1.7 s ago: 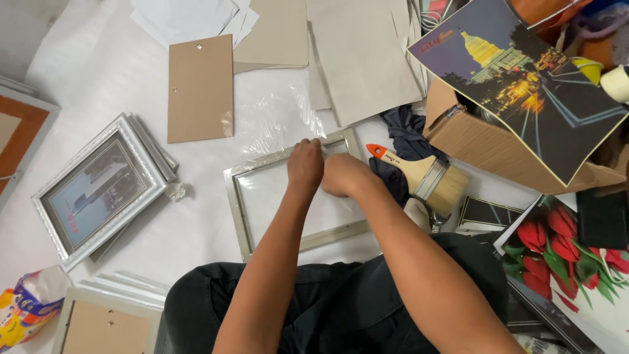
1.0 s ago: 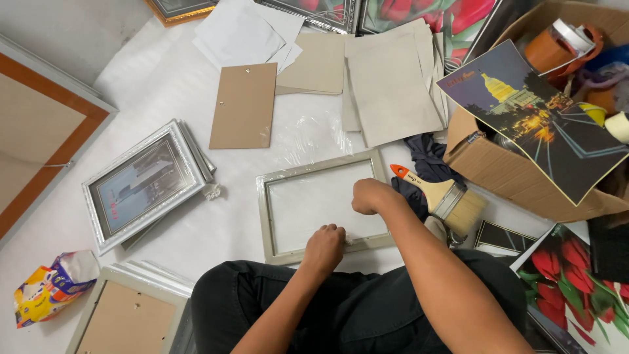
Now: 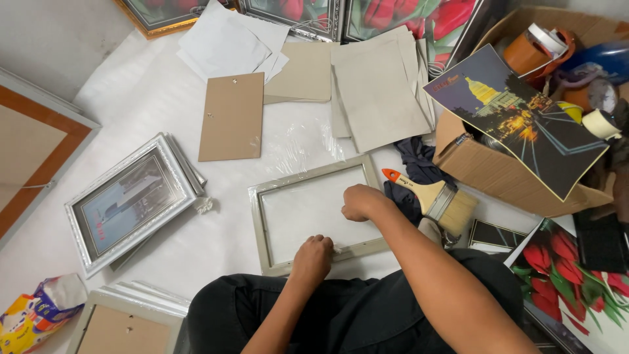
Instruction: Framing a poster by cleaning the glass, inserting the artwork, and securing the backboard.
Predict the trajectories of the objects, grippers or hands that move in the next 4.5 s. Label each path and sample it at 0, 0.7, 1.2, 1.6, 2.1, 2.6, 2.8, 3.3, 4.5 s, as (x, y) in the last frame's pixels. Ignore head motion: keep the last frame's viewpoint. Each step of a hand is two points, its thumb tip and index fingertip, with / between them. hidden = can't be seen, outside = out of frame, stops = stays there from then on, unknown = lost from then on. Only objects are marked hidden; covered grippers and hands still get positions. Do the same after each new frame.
small white tissue wad: (335, 249) (324, 251) (317, 252) (308, 237) (298, 220) (288, 203) (284, 195) hidden (292, 252)
left hand: (327, 249)/(327, 251) (300, 196)/(302, 196) (307, 250)/(309, 251) (291, 194)/(290, 192) (298, 246)/(300, 248) (281, 208)/(282, 206) (279, 199)/(279, 198) (281, 247)/(281, 252) (284, 253)/(282, 255)
right hand: (350, 209)/(355, 210) (340, 212)/(341, 200) (346, 218)/(344, 204) (341, 217)/(340, 204) (341, 224)/(341, 208) (343, 224)/(342, 208) (342, 224)/(342, 209) (344, 225)/(345, 207) (348, 216)/(348, 200)

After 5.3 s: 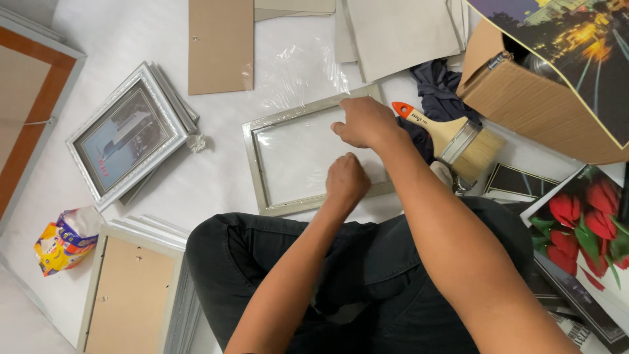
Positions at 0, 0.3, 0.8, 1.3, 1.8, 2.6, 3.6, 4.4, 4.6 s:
left hand: (357, 176)/(354, 170) (271, 178)/(269, 177) (350, 155)/(353, 155) (294, 148)/(291, 148) (290, 138)/(292, 139) (361, 133)/(365, 136) (342, 129)/(341, 129) (339, 187)/(341, 186) (336, 153)/(335, 153)
right hand: (341, 126)/(346, 109) (340, 127)/(345, 109) (339, 112)/(347, 95) (339, 109)/(347, 95) (335, 83)/(344, 75) (339, 72)/(343, 68) (345, 136)/(354, 130) (361, 134)/(359, 131) (360, 132)/(360, 130)

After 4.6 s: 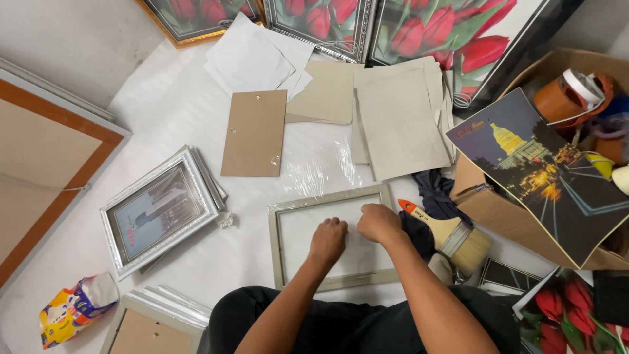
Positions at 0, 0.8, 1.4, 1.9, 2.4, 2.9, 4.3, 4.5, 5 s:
small white tissue wad: hidden hidden (337, 265) (332, 250) (329, 199) (323, 264) (300, 211) (296, 214) hidden
left hand: (342, 232)/(341, 233) (343, 251)/(344, 251) (328, 272)/(332, 267) (283, 258)/(252, 211) (283, 260)/(260, 220) (279, 251)/(249, 215) (284, 262)/(254, 216) (285, 261)/(255, 216) (278, 237)/(255, 217)
right hand: (368, 218)/(366, 214) (356, 240)/(353, 221) (346, 263)/(346, 262) (339, 248)/(342, 252) (335, 199)/(338, 200) (331, 265)/(332, 268) (308, 214)/(309, 214) (305, 218)/(303, 218) (298, 242)/(302, 243)

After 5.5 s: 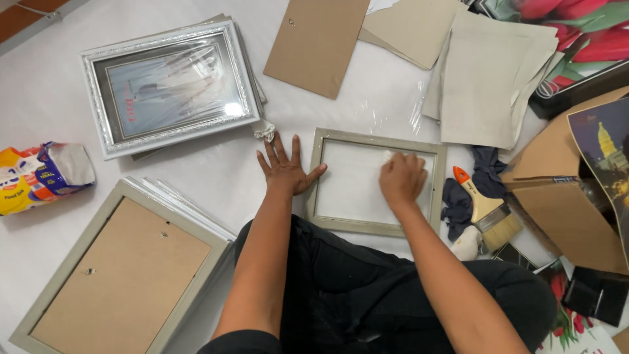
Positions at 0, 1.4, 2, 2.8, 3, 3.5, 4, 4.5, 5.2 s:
small white tissue wad: hidden hidden hidden hidden hidden hidden (330, 202) (404, 205) (411, 165)
right hand: (390, 165)/(394, 166) (354, 210)/(356, 207) (429, 216)/(430, 217) (366, 171)/(368, 173) (419, 175)/(421, 178) (359, 158)/(361, 159) (338, 204)/(337, 207) (413, 210)/(412, 213) (416, 169)/(416, 171)

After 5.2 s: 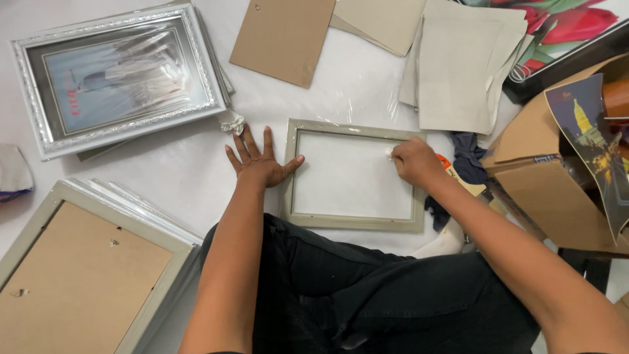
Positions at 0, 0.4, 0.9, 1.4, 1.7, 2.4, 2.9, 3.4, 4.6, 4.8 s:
small white tissue wad: (390, 153) (377, 211) (371, 135) (354, 206) (348, 134) (329, 179) (311, 162) (384, 191) (415, 198) (415, 198)
city night poster with Lucky Strike ad on the back: (502, 244) (502, 244) (502, 244) (502, 244) (502, 244) (502, 244) (502, 244) (502, 244) (491, 245) (486, 245)
right hand: (395, 157)/(396, 160) (385, 212)/(388, 215) (375, 138)/(375, 142) (359, 211)/(363, 214) (351, 140)/(353, 145) (334, 183)/(335, 185) (313, 163)/(313, 166) (396, 197)/(395, 196) (497, 248)/(495, 233) (486, 247)/(492, 239)

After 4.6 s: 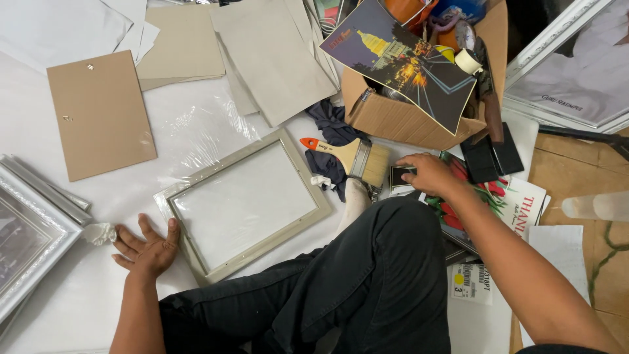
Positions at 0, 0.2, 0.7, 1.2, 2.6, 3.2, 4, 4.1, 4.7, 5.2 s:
city night poster with Lucky Strike ad on the back: (403, 177) (403, 178) (409, 184) (429, 185) (178, 145) (168, 158) (217, 202) stops
left hand: (174, 222)/(139, 220) (174, 222)/(139, 220) (168, 218)/(137, 216) (269, 193)/(252, 173) (119, 191)/(117, 183) (84, 187)/(87, 183) (148, 217)/(146, 225) (150, 218)/(147, 227) (157, 218)/(134, 229) (158, 211)/(128, 229)
right hand: (406, 178)/(399, 164) (401, 181)/(402, 170) (411, 173)/(408, 169) (433, 164)/(425, 165) (245, 129)/(253, 107) (256, 95)/(255, 129) (268, 166)/(282, 175) (267, 169)/(282, 180) (260, 167)/(273, 155) (252, 185)/(248, 162)

